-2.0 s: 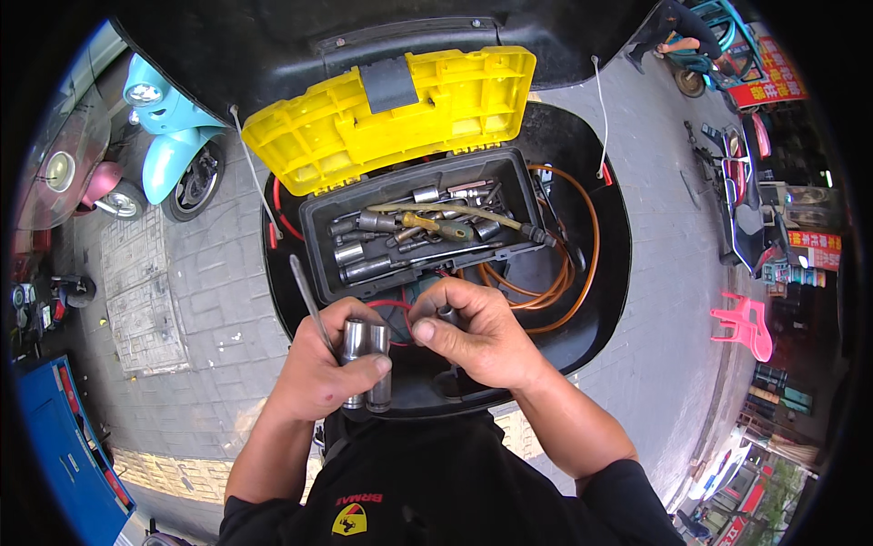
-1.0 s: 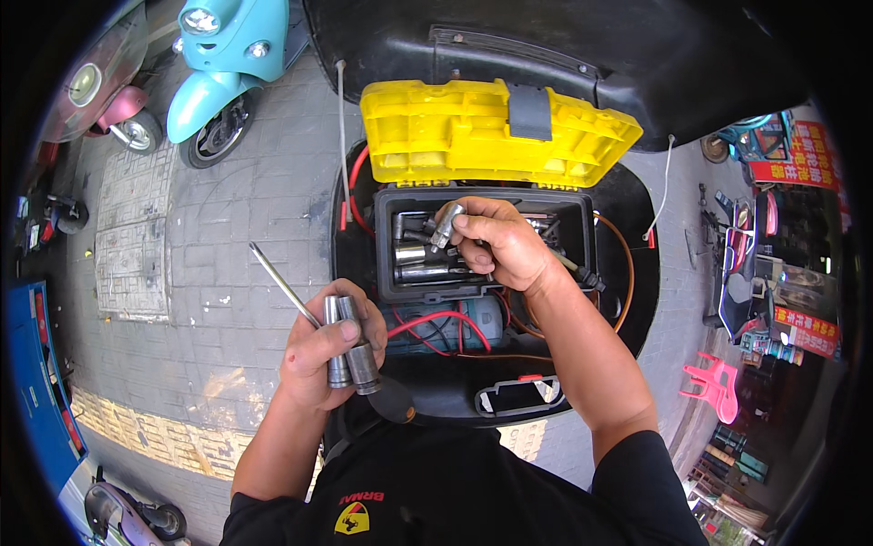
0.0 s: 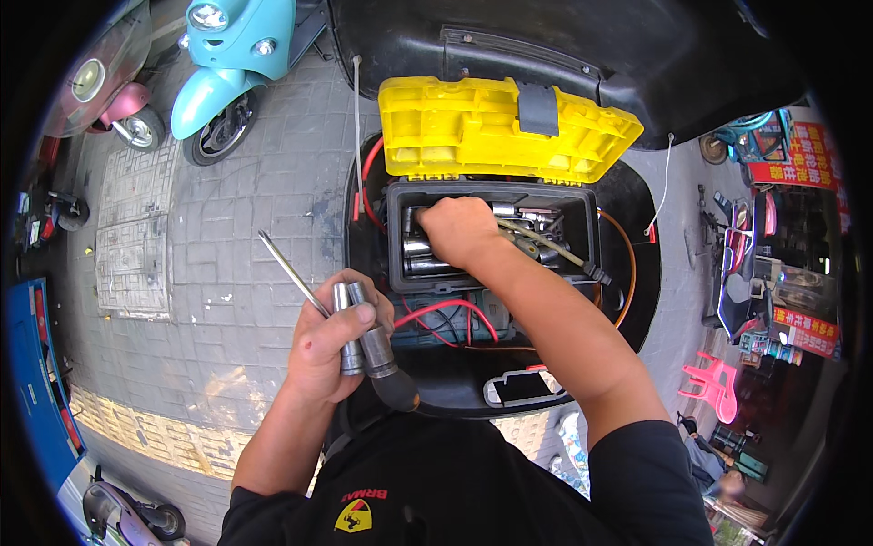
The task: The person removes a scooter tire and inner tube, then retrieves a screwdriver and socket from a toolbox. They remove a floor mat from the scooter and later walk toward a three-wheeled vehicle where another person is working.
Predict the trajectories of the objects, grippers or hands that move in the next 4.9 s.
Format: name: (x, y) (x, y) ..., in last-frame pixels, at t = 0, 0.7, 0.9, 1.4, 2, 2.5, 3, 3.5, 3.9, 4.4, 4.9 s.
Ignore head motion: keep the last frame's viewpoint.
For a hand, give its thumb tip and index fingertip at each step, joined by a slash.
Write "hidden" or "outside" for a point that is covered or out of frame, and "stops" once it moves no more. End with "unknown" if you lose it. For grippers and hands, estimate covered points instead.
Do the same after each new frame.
screwdriver with black and orange handle: (329, 317) (399, 269) (426, 262) (464, 262) (453, 256) (458, 254) (449, 224) (425, 218) (418, 221) (432, 230) (460, 237)
shiny chrome deep socket: (346, 329) (423, 293) (447, 287) (476, 294) (462, 287) (465, 285) (459, 256) (439, 248) (433, 250) (447, 257) (476, 271)
dark steel deep socket: (372, 333) (448, 292) (472, 288) (500, 294) (485, 290) (487, 285) (482, 253) (463, 242) (458, 244) (472, 251) (499, 262)
short steel socket adapter: (490, 242) (513, 265) (533, 271) (526, 277) (527, 282) (525, 272) (559, 266) (552, 227) (557, 241) (512, 228) (539, 257)
nut driver socket with thin shank: hidden (501, 239) (526, 239) (526, 240) (523, 244) (525, 236) (568, 234) (564, 174) (558, 169) stops
left hand: (367, 312)/(372, 296) (458, 269)/(452, 260) (484, 265)/(477, 257) (522, 279)/(519, 270) (505, 278)/(503, 264) (509, 269)/(501, 265) (503, 234)/(491, 230) (479, 212)/(466, 215) (474, 214)/(464, 217) (488, 234)/(479, 229) (517, 254)/(509, 252)
right hand: (439, 230)/(433, 231) (501, 245)/(488, 234) (531, 238)/(511, 229) (528, 247)/(505, 238) (526, 247)/(500, 238) (526, 240)/(511, 234) (566, 232)/(560, 228) (573, 174)/(570, 185) (569, 189)/(567, 191) (535, 233)/(535, 213) (526, 260)/(517, 247)

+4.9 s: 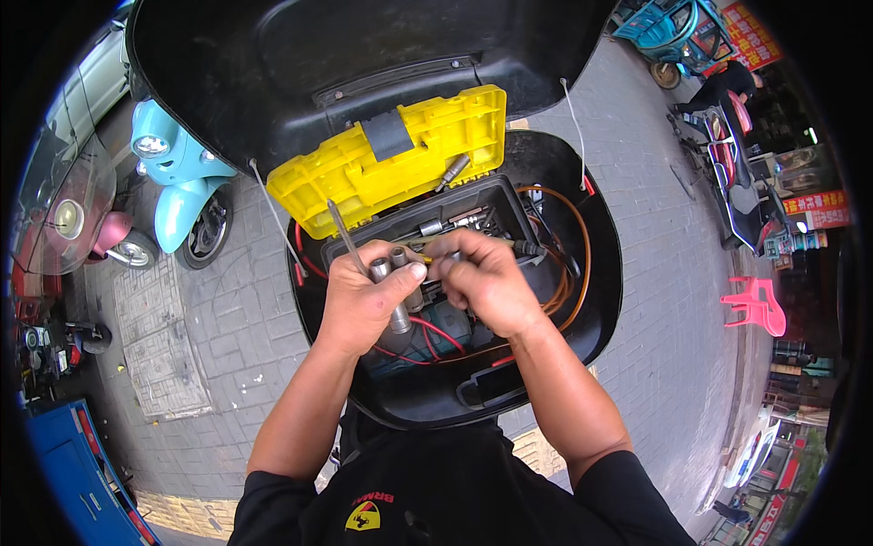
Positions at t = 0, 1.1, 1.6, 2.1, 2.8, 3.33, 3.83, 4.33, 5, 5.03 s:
screwdriver with black and orange handle: (366, 273) (424, 293) (368, 240) (371, 218) (678, 290) (694, 214) (689, 139) (681, 101) (667, 65) (667, 64)
shiny chrome deep socket: (390, 296) (425, 333) (389, 276) (393, 261) hidden hidden hidden hidden hidden hidden
dark steel deep socket: (408, 281) (447, 336) (492, 295) (584, 333) (688, 314) (699, 220) (692, 146) (682, 103) (665, 57) (665, 57)
short steel socket adapter: (452, 261) hidden (531, 248) (597, 264) (702, 280) (701, 200) (687, 124) (676, 91) (660, 49) (660, 49)
left hand: (420, 268)/(417, 269) (461, 343)/(453, 326) (421, 223)/(413, 234) (393, 231)/(371, 224) (688, 319)/(675, 300) (703, 225)/(700, 221) (694, 139)/(693, 138) (686, 101)/(685, 101) (667, 58)/(667, 59) (666, 57)/(667, 59)
right hand: (439, 268)/(428, 260) (461, 276)/(463, 242) (519, 255)/(519, 233) (600, 279)/(588, 250) (703, 286)/(700, 273) (702, 232)/(695, 225) (692, 153)/(685, 151) (681, 109)/(679, 110) (668, 66)/(665, 65) (668, 65)/(665, 64)

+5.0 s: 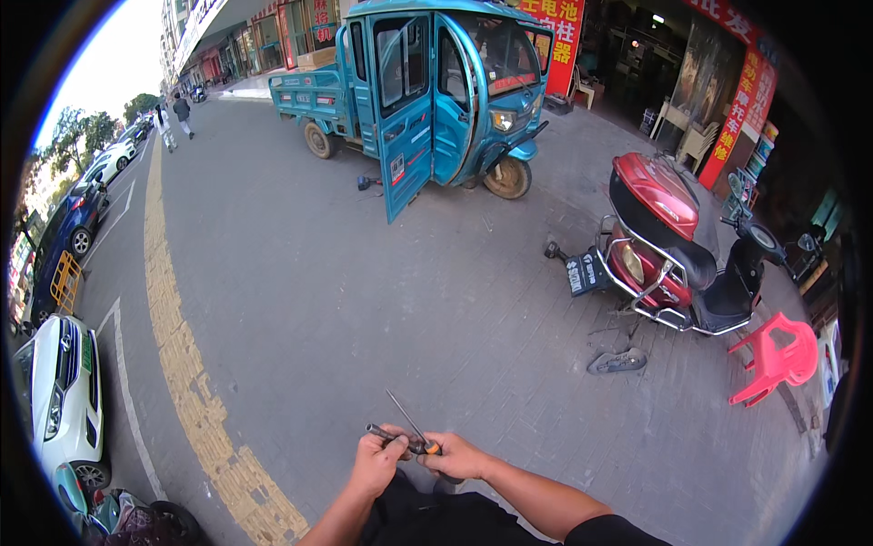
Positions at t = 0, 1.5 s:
screwdriver with black and orange handle: (423, 440) (395, 215)
dark steel deep socket: (401, 442) (290, 210)
left hand: (404, 439)/(410, 434) (286, 203)/(294, 205)
right hand: (419, 460)/(415, 454) (387, 219)/(396, 222)

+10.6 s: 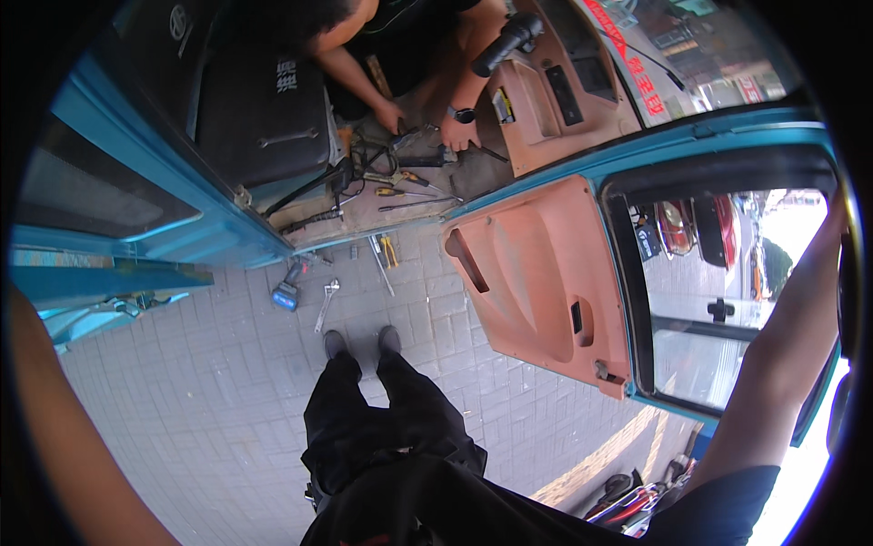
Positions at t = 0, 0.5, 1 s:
screwdriver with black and orange handle: hidden (651, 331) (494, 468)

